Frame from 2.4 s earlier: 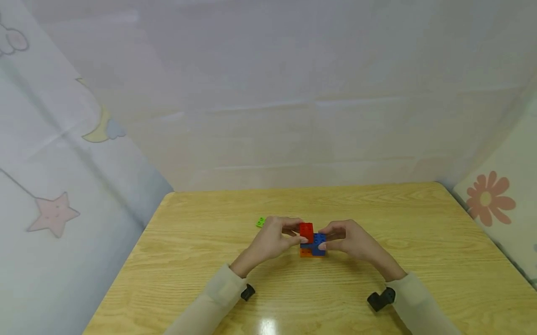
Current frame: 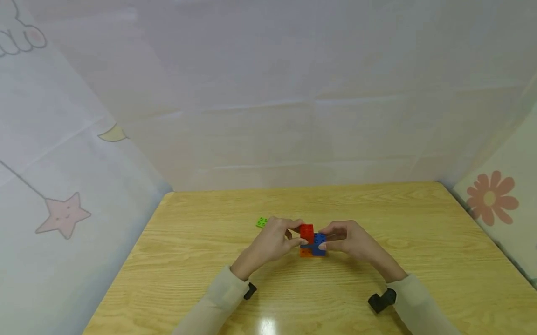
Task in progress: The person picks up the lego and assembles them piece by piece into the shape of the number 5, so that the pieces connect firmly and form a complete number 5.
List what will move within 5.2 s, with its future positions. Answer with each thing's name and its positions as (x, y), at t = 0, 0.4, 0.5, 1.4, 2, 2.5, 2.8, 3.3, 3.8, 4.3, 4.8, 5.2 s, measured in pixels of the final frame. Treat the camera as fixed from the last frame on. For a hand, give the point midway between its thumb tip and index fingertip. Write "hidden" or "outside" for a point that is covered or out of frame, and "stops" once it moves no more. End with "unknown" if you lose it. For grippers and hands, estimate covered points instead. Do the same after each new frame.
left hand: (300, 233) (300, 233) (300, 233) (301, 232) (300, 233) (300, 233) (295, 231) (274, 220) (262, 221) (259, 222) stops

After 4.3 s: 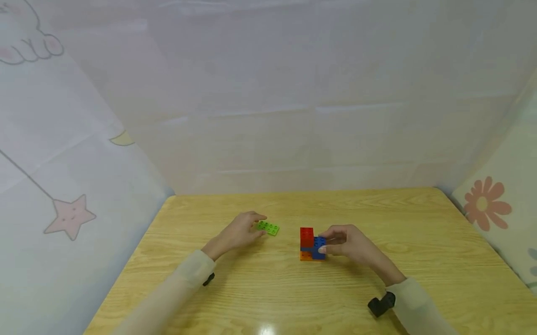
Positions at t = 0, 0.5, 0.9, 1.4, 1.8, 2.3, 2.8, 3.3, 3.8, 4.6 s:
lime green flat lego plate: (268, 228) (268, 228) (270, 229) (269, 228) (270, 228) (272, 229) (274, 227) (275, 227) (275, 226) (279, 220)

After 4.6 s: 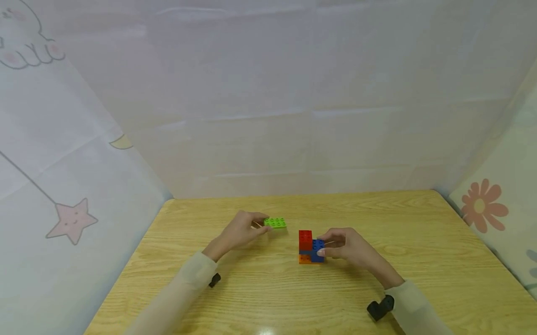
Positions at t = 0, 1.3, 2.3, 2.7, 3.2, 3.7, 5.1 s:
lime green flat lego plate: (275, 222) (294, 217) (308, 228) (312, 234) stops
left hand: (263, 224) (281, 218) (296, 229) (300, 234) stops

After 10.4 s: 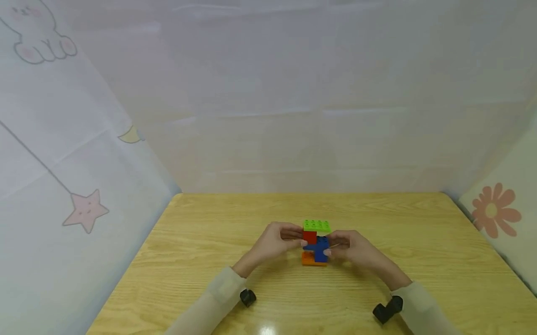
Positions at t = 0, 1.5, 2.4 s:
red, blue and orange lego assembly: (315, 248) (307, 239) (308, 241)
lime green flat lego plate: (317, 226) (305, 217) (307, 223)
left hand: (299, 237) (291, 226) (292, 229)

